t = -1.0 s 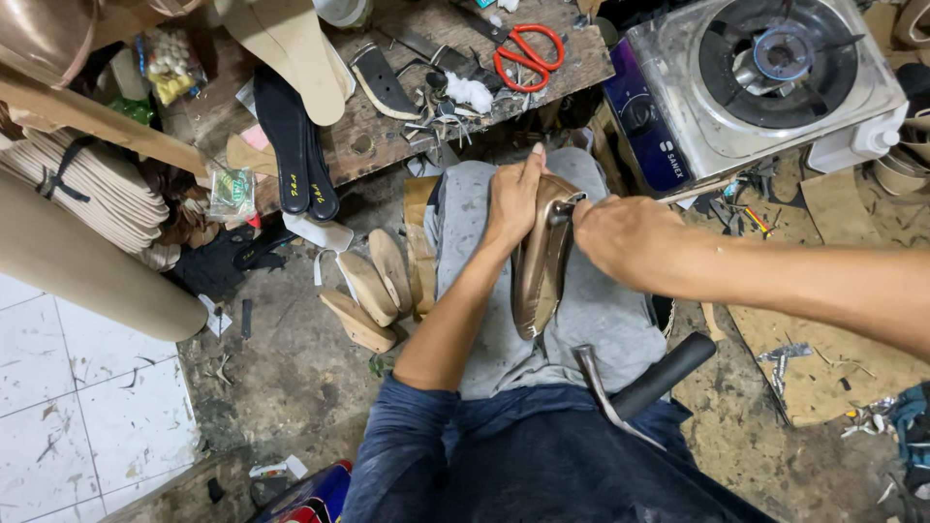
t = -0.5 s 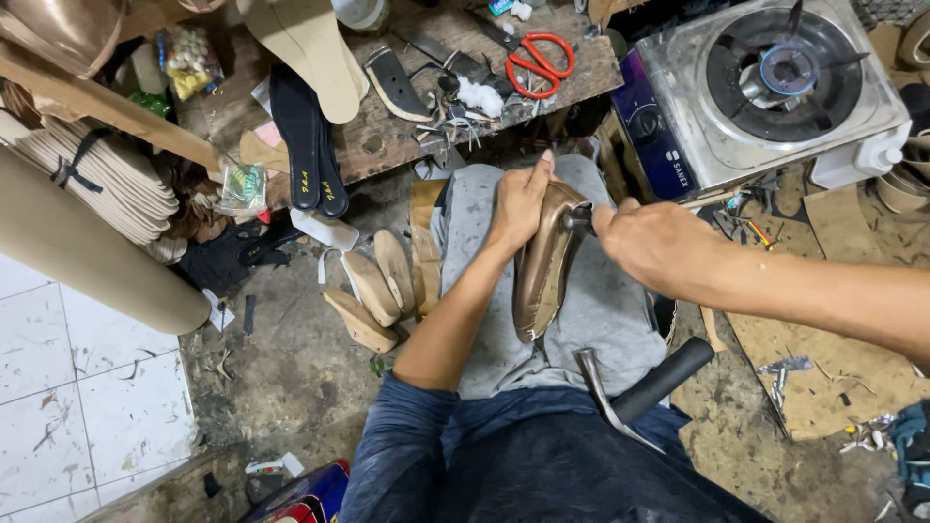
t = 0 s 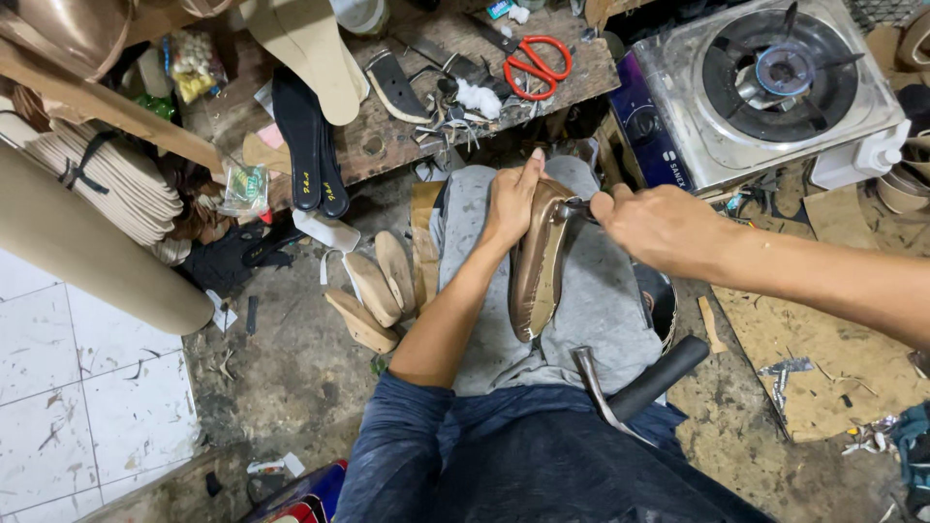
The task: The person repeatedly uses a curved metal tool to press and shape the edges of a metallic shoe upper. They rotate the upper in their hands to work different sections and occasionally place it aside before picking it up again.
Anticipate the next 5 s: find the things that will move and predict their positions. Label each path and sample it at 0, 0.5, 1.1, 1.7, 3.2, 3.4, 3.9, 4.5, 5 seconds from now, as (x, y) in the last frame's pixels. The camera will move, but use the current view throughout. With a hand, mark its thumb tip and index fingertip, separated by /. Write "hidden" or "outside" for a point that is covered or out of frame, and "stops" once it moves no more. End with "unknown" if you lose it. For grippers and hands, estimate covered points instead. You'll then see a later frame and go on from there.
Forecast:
metallic bronze shoe upper on last: (539, 261) (537, 260) (533, 246) (523, 185) (489, 236) (479, 239) (481, 239) (475, 223) (548, 215)
black metal lasting pliers: (575, 209) (579, 209) (574, 203) (578, 212) (499, 270) (500, 274) (486, 275) (495, 395) (512, 380)
left hand: (537, 153)/(553, 188) (537, 153)/(551, 186) (529, 126)/(550, 163) (493, 90)/(530, 140) (419, 174)/(453, 216) (405, 182)/(441, 223) (402, 186)/(437, 225) (358, 169)/(390, 196) (441, 165)/(468, 184)
right hand: (624, 226)/(623, 213) (623, 229)/(615, 211) (602, 230)/(606, 208) (593, 251)/(620, 226) (515, 301)/(536, 288) (505, 299)/(523, 280) (496, 306)/(516, 284) (508, 407)/(520, 384) (676, 395)/(647, 361)

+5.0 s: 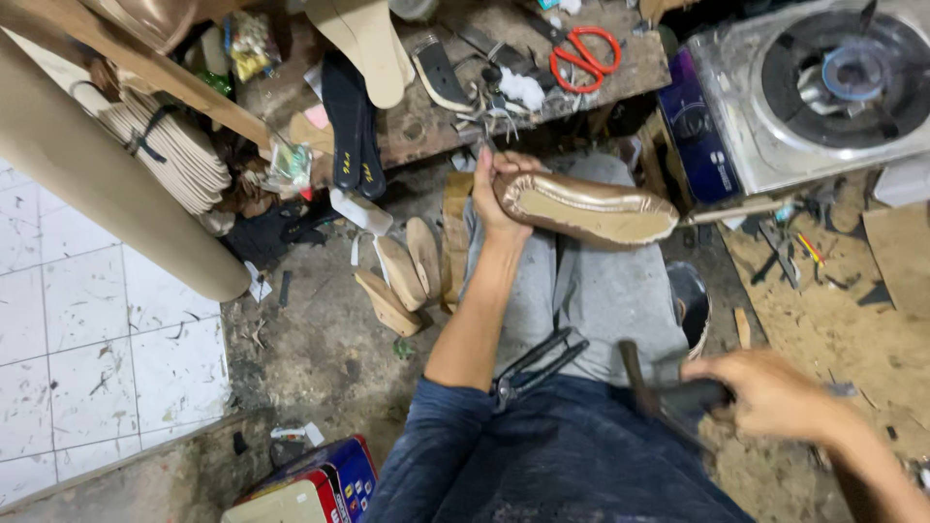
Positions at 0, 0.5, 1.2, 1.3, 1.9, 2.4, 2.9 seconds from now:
metallic bronze shoe upper on last: (587, 211) (594, 211) (598, 211) (597, 211) (596, 208) (595, 214) (569, 249)
curved metal hammer with black handle: (671, 401) (601, 247) (589, 246) (631, 253) (593, 236) (580, 266) (887, 360)
left hand: (482, 154)/(507, 174) (483, 153)/(511, 175) (485, 159)/(512, 177) (486, 157)/(514, 177) (489, 154)/(516, 172) (488, 147)/(513, 168) (581, 121)/(594, 166)
right hand: (707, 405)/(679, 367) (601, 273)/(596, 253) (585, 263)/(584, 254) (594, 268)/(595, 261) (572, 257)/(585, 245) (570, 275)/(590, 250) (742, 335)/(728, 286)

